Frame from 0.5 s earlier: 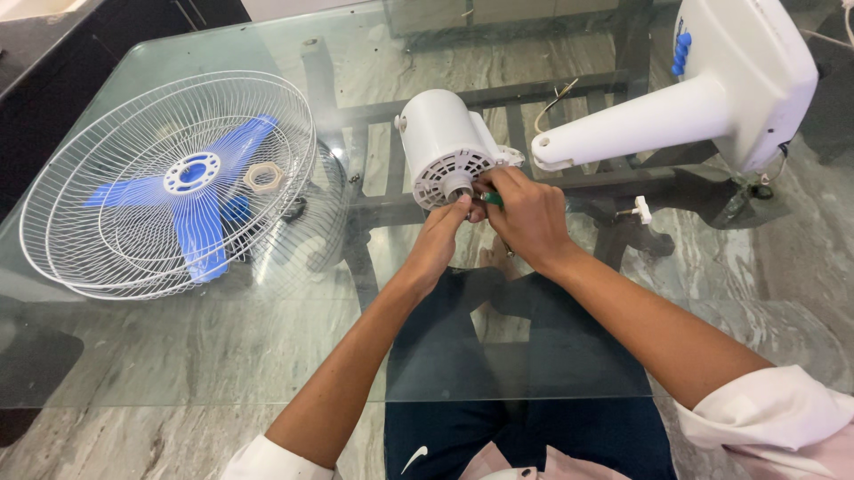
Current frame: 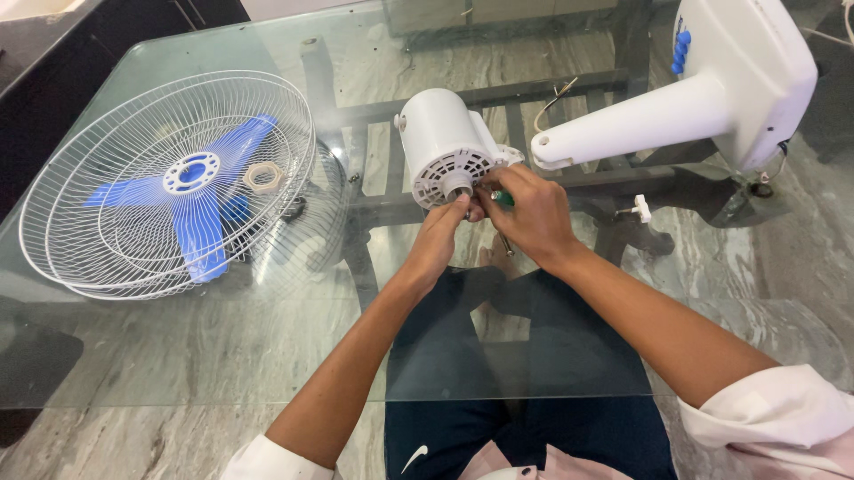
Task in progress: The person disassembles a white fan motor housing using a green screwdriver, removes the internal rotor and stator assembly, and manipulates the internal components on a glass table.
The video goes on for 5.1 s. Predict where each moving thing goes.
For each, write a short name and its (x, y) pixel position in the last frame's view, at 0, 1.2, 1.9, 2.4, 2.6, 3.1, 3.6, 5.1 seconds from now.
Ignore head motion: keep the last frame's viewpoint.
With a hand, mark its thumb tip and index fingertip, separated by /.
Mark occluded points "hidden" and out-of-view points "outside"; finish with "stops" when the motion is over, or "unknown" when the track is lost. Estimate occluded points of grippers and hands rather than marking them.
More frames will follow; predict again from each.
green screwdriver: (500, 197) (496, 202) (498, 201) (506, 196) (525, 194) (541, 173) (510, 212) (508, 208)
right hand: (480, 195)/(484, 181) (484, 201)/(480, 182) (487, 200)/(481, 180) (478, 192)/(487, 183) (501, 195)/(504, 181) (524, 166)/(521, 154) (503, 219)/(509, 204) (500, 218)/(502, 198)

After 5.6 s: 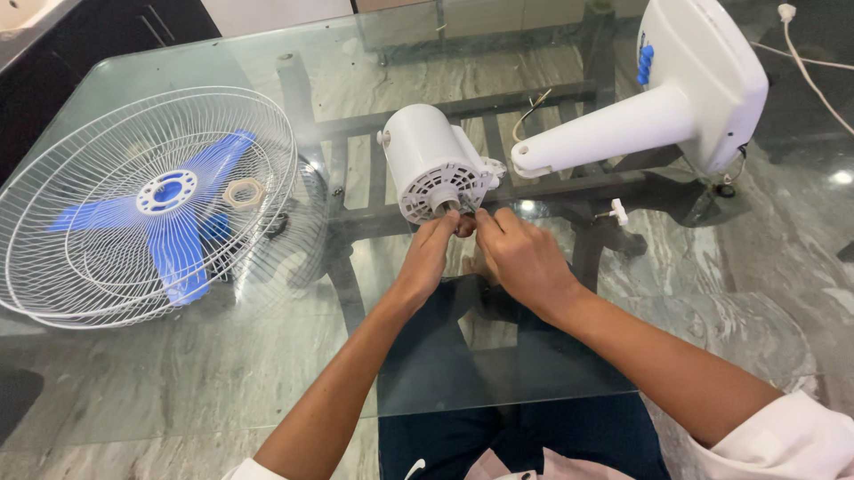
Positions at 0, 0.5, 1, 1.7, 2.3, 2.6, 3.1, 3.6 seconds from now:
right hand: (485, 235)/(482, 213) (481, 221)/(487, 217) (484, 221)/(501, 206) (487, 213)/(484, 217) (477, 218)/(487, 214) (474, 212)/(481, 214) (481, 219)/(486, 214) (474, 216)/(483, 209)

